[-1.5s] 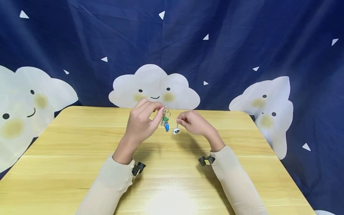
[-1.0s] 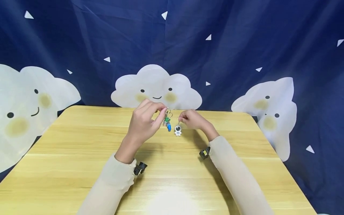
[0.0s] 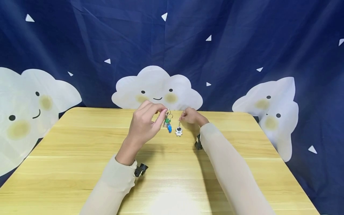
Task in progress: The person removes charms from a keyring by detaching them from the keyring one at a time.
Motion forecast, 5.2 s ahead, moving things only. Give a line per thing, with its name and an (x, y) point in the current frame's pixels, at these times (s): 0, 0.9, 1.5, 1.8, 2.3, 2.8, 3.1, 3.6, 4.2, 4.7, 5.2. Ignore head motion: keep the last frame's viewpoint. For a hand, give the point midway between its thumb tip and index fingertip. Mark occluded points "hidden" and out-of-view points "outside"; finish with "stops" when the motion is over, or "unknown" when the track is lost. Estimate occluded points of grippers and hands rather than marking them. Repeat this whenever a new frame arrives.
blue charm: (169, 128) (169, 128) (169, 130) (169, 130) (171, 129) (173, 128) (175, 127) (178, 127) (182, 130) (186, 132) (191, 132)
keyring with keys and green charm: (168, 119) (167, 119) (168, 120) (168, 120) (168, 120) (168, 121) (169, 121) (171, 123) (174, 125) (177, 128) (180, 130)
left hand: (164, 110) (164, 110) (164, 110) (164, 110) (165, 111) (165, 111) (164, 110) (167, 114) (167, 117) (172, 117) (179, 120)
right hand: (180, 120) (177, 114) (178, 119) (176, 119) (168, 121) (170, 121) (174, 119) (179, 119) (182, 120) (186, 121) (188, 124)

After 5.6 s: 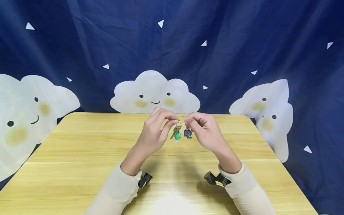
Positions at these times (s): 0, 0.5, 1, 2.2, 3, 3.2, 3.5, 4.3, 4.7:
blue charm: (188, 133) (188, 128) (186, 129) (188, 129) (181, 131) (178, 133) (181, 134) (180, 135) (182, 133)
keyring with keys and green charm: (177, 132) (179, 129) (178, 122) (175, 126) (172, 124) (172, 123) (172, 122) (172, 125) (174, 126)
left hand: (176, 121) (180, 125) (178, 124) (172, 120) (167, 117) (166, 116) (166, 118) (169, 116) (170, 119)

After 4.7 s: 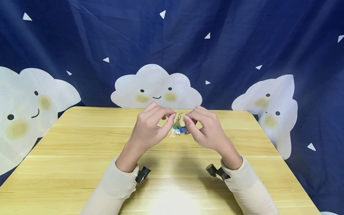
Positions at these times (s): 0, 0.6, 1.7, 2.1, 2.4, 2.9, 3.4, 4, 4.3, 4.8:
keyring with keys and green charm: (176, 123) (176, 122) (177, 121) (178, 121) (176, 121) (170, 116) stops
left hand: (172, 115) (171, 112) (172, 112) (173, 113) (173, 113) (166, 108) (164, 107) (162, 106) (162, 107) (164, 108)
right hand: (185, 122) (185, 123) (186, 123) (186, 122) (186, 122) (186, 121) (185, 119) (189, 127) (191, 127) (189, 124)

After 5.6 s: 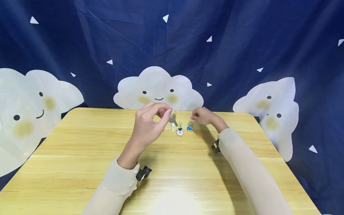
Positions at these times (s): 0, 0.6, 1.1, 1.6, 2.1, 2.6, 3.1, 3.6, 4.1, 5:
keyring with keys and green charm: (173, 119) (173, 119) (172, 119) (174, 121) (176, 124) (179, 123) (173, 126) (172, 123) (176, 122) (180, 123)
left hand: (169, 110) (169, 111) (169, 111) (173, 114) (174, 113) (175, 117) (173, 116) (170, 114) (171, 114) (175, 116)
right hand: (192, 119) (183, 114) (179, 115) (178, 116) (181, 119) (183, 118) (182, 119) (176, 122) (180, 120) (184, 120)

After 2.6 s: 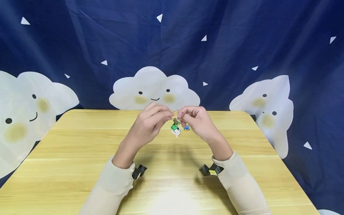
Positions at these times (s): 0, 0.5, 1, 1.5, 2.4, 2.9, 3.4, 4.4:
keyring with keys and green charm: (175, 123) (168, 126) (168, 123) (171, 122) (176, 123) (179, 120) (178, 121) (175, 123)
right hand: (179, 118) (177, 119) (172, 122) (175, 120) (180, 120) (182, 116) (182, 117) (179, 121)

